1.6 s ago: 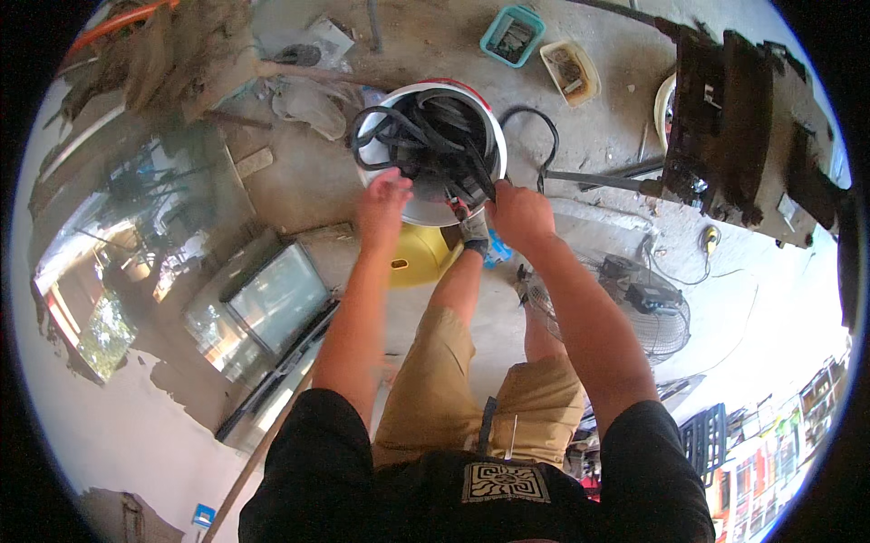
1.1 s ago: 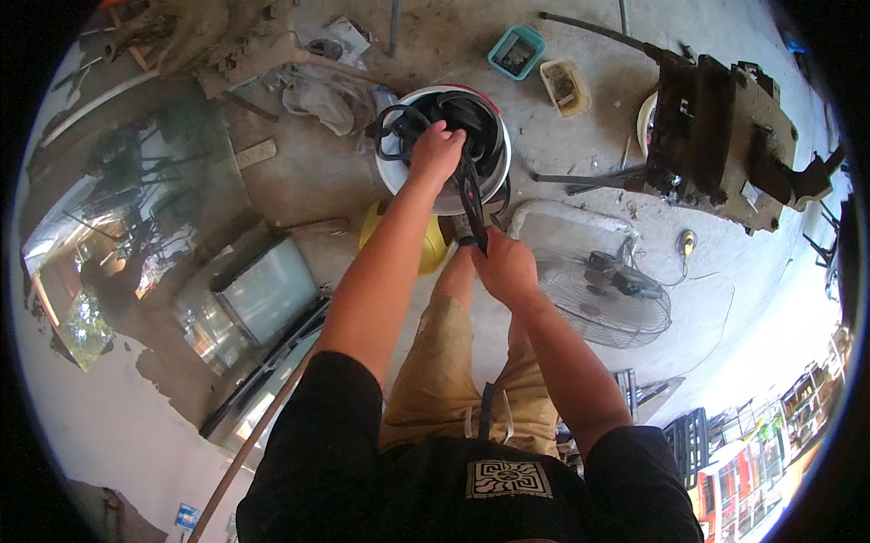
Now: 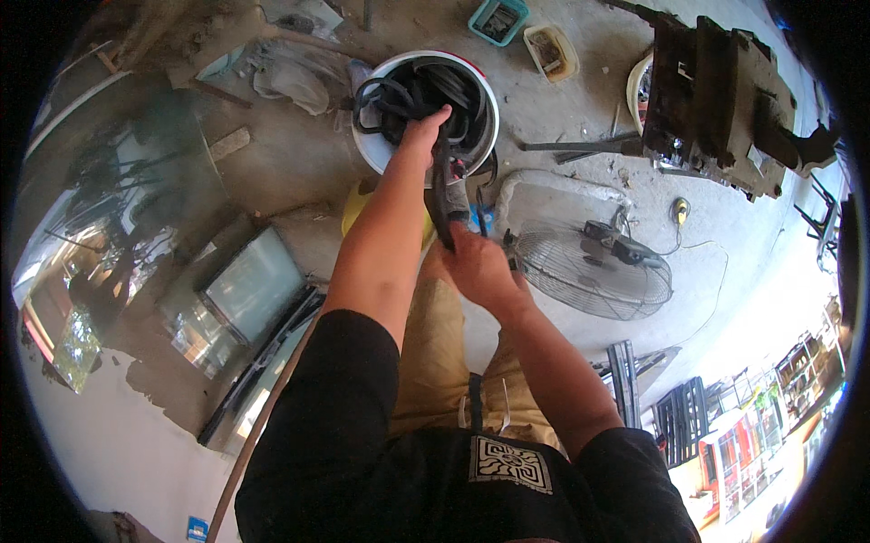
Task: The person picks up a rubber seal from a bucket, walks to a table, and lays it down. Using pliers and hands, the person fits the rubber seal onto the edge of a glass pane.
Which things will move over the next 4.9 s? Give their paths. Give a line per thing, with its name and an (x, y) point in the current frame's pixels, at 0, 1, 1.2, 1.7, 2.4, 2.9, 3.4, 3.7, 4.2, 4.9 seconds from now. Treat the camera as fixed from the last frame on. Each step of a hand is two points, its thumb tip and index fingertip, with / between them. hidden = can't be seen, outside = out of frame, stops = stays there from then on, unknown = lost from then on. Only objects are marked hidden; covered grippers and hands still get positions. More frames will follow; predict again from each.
black rubber seal strip: (419, 119) (329, 324) (323, 348) (348, 434) (356, 511) (423, 450) (445, 355) (455, 311) (454, 368) (512, 470)
red-handled long metal tool: hidden (363, 152) (362, 150) (433, 251) (406, 333) (464, 245) (453, 169) (458, 153) (392, 113) (392, 113)
left hand: (443, 113)/(434, 118) (296, 392)/(271, 364) (289, 409)/(255, 383) (331, 503)/(303, 490) outside (415, 531)/(406, 508) (450, 448)/(445, 420) (461, 418)/(454, 384) (441, 445)/(446, 415) (492, 530)/(504, 528)
right hand: (443, 251)/(454, 239) (436, 457)/(427, 434) (446, 463)/(440, 440) (544, 371)/(564, 346) (470, 414)/(472, 390) (472, 372)/(481, 348) (462, 259)/(463, 236) (468, 252)/(457, 220) (523, 339)/(518, 325) (513, 428)/(515, 420)

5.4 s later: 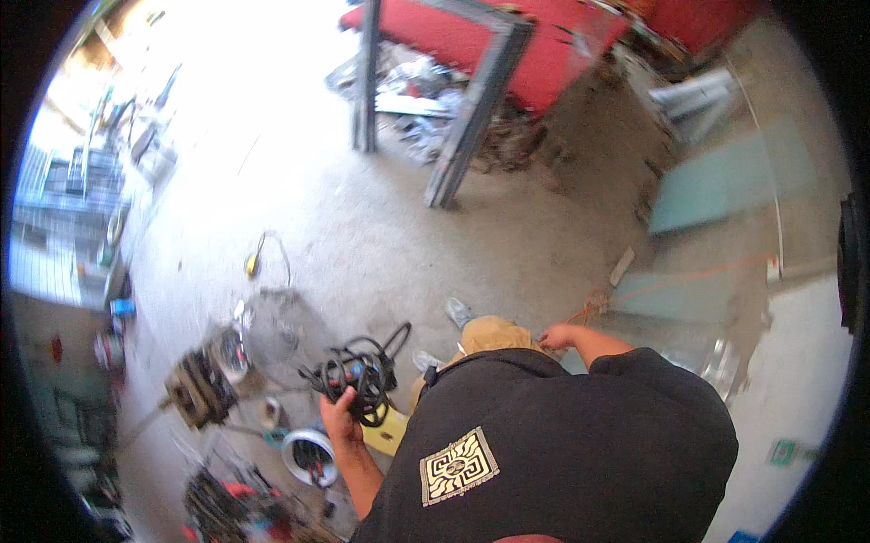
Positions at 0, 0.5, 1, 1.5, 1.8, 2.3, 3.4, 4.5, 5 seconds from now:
black rubber seal strip: (360, 377) (459, 288) (569, 216) (618, 164) (629, 150) (654, 121) (589, 9) (585, 4) outside
left hand: (352, 391)/(337, 377) (484, 289)/(477, 278) (590, 198)/(585, 191) (639, 150)/(635, 147) (652, 135)/(649, 132) (673, 102)/(667, 102) (638, 66)/(635, 71) (621, 119)/(614, 123) (620, 80)/(613, 82)
right hand: (542, 345)/(542, 345) (579, 327)/(576, 325) (612, 283)/(609, 283) (611, 350)/(609, 353) (625, 298)/(623, 300) (674, 182)/(671, 185) (647, 97)/(646, 101) (583, 32)/(580, 36) unknown

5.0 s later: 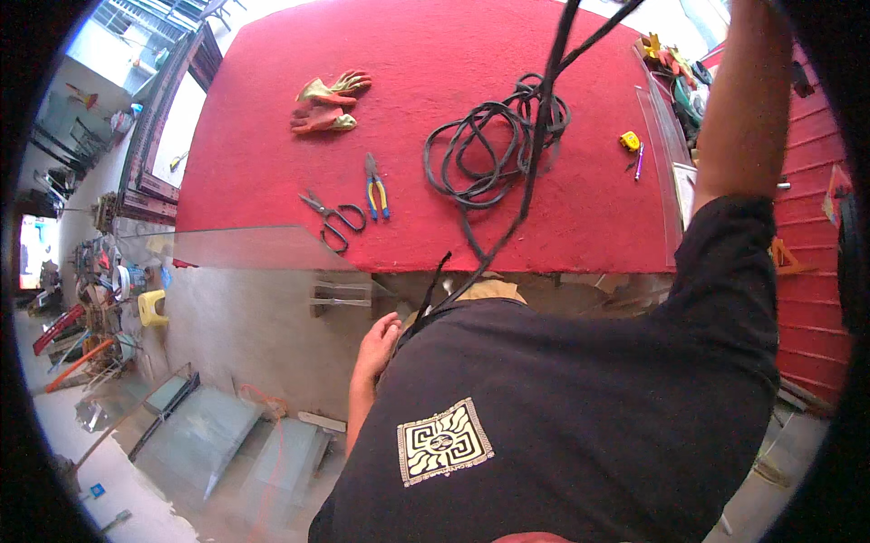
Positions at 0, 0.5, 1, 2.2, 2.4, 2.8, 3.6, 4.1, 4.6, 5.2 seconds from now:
black rubber seal strip: (475, 129) (501, 114) (569, 79) (509, 125) (550, 26) (554, 5) (570, 17) (562, 57) (553, 39) (537, 27)
left hand: (394, 328)/(394, 317) (418, 303)/(418, 284) (456, 220)/(457, 196) (468, 433)/(490, 397) (483, 399)/(496, 365) (468, 345)/(477, 314) (467, 332)/(479, 303) (482, 323)/(493, 295) (481, 328)/(490, 301) (481, 318)/(490, 291)

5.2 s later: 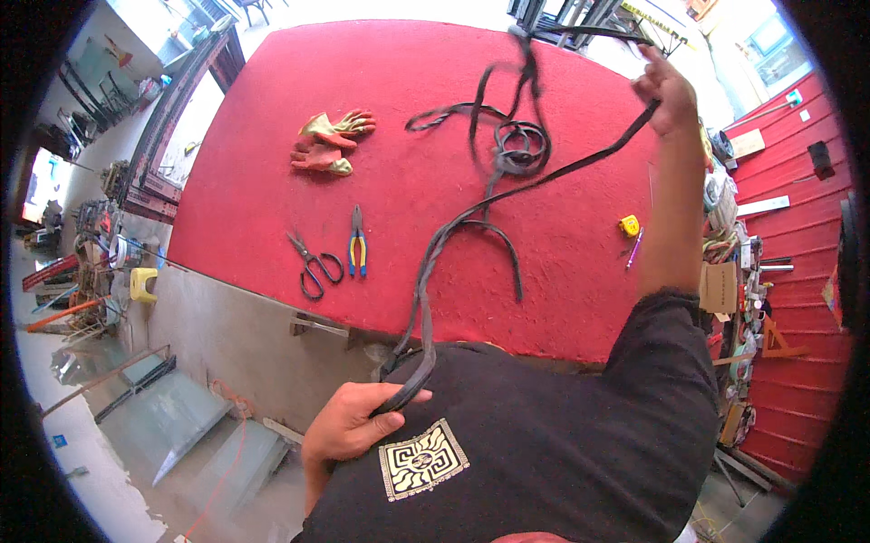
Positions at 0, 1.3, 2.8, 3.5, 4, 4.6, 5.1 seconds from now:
black rubber seal strip: (510, 147) (492, 190) (498, 164) (421, 260) (298, 371) (316, 359) (395, 239)
left hand: (406, 421)/(421, 397) (413, 433)/(428, 410) (406, 435)/(423, 415) (406, 439)/(411, 415) (325, 469)/(316, 458) (275, 451)/(272, 445) (293, 423)/(294, 418)
right hand: (649, 50)/(635, 47) (585, 193)/(595, 179) (606, 157)/(621, 160) (471, 403)/(461, 382) (726, 277)/(680, 243) (671, 131)/(619, 140) (434, 174)/(446, 157)

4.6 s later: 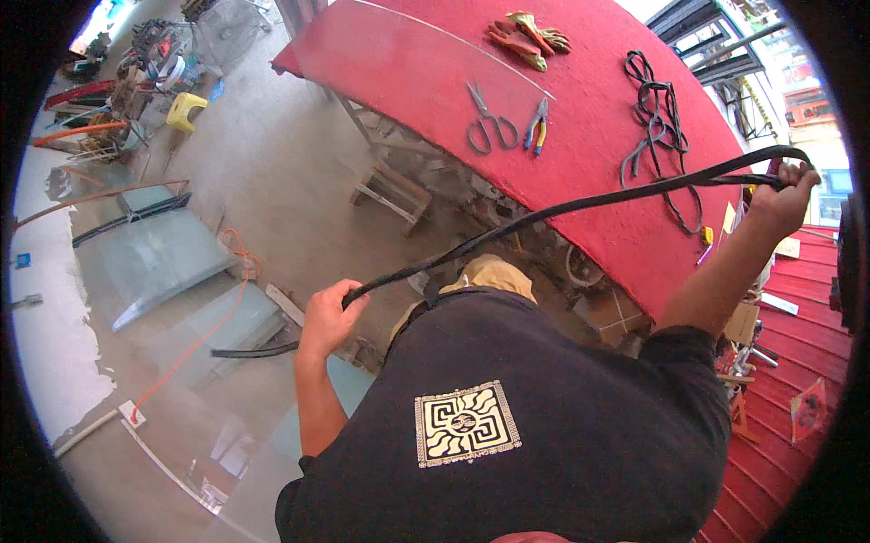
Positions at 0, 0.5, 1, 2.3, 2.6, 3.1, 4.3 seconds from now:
black rubber seal strip: (652, 170) (642, 135) (650, 127) (643, 112) (645, 97) (637, 107) (653, 122)
left hand: (368, 299)/(362, 292) (429, 264)/(421, 262) (435, 246)/(425, 238) (404, 240)/(399, 232) (399, 247)/(394, 237) (400, 245)/(393, 238) (403, 255)/(396, 250)
right hand: (812, 173)/(795, 164) (677, 114)/(674, 109) unknown

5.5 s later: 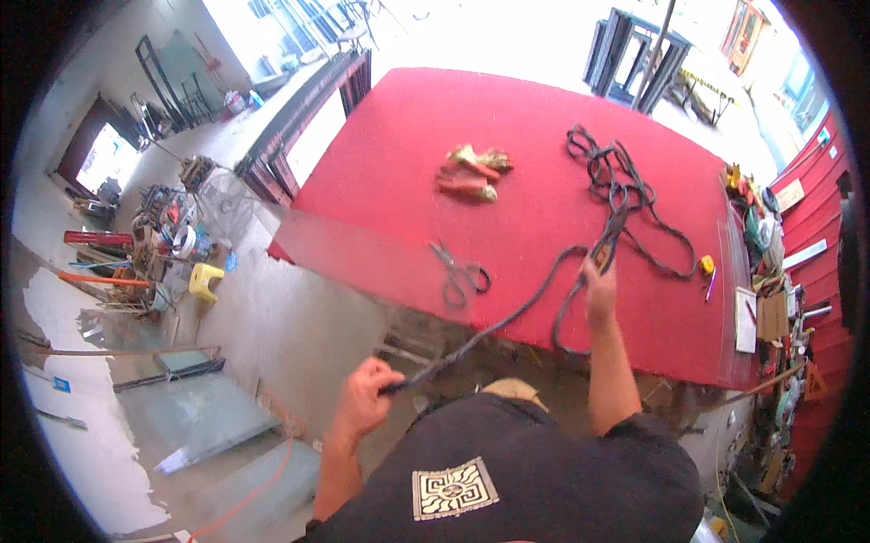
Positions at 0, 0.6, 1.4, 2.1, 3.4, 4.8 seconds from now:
black rubber seal strip: (605, 204) (580, 224) (542, 228) (513, 251) (487, 317) (372, 317)
blue and yellow pliers: (605, 248) (554, 271) (556, 271) (535, 318) (506, 355) (208, 240)
left hand: (389, 390)/(399, 379) (348, 269)/(365, 243) (377, 236)/(382, 230) (351, 287)/(357, 283) (330, 327)/(337, 324) (379, 318)/(386, 311)
right hand: (591, 256)/(594, 247) (563, 287)/(585, 289) (580, 289)/(579, 278) (567, 322)/(575, 316) (546, 354)/(540, 348) (223, 235)/(238, 221)

